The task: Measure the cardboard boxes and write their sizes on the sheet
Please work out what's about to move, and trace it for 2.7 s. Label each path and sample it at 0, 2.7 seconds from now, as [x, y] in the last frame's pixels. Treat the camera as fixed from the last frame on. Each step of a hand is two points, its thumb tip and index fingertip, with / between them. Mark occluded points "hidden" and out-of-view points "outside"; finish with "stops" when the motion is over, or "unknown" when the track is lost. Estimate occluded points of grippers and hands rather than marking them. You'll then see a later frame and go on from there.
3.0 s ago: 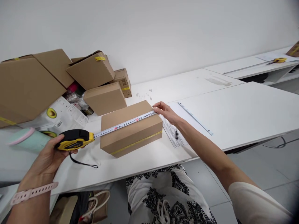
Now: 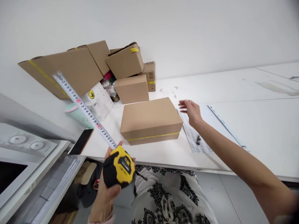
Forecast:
yellow and black tape measure: [119, 167] [136, 182]
left hand: [122, 162]/[119, 143] [132, 203]/[135, 160]
right hand: [183, 97]/[179, 103] [185, 76]/[181, 83]

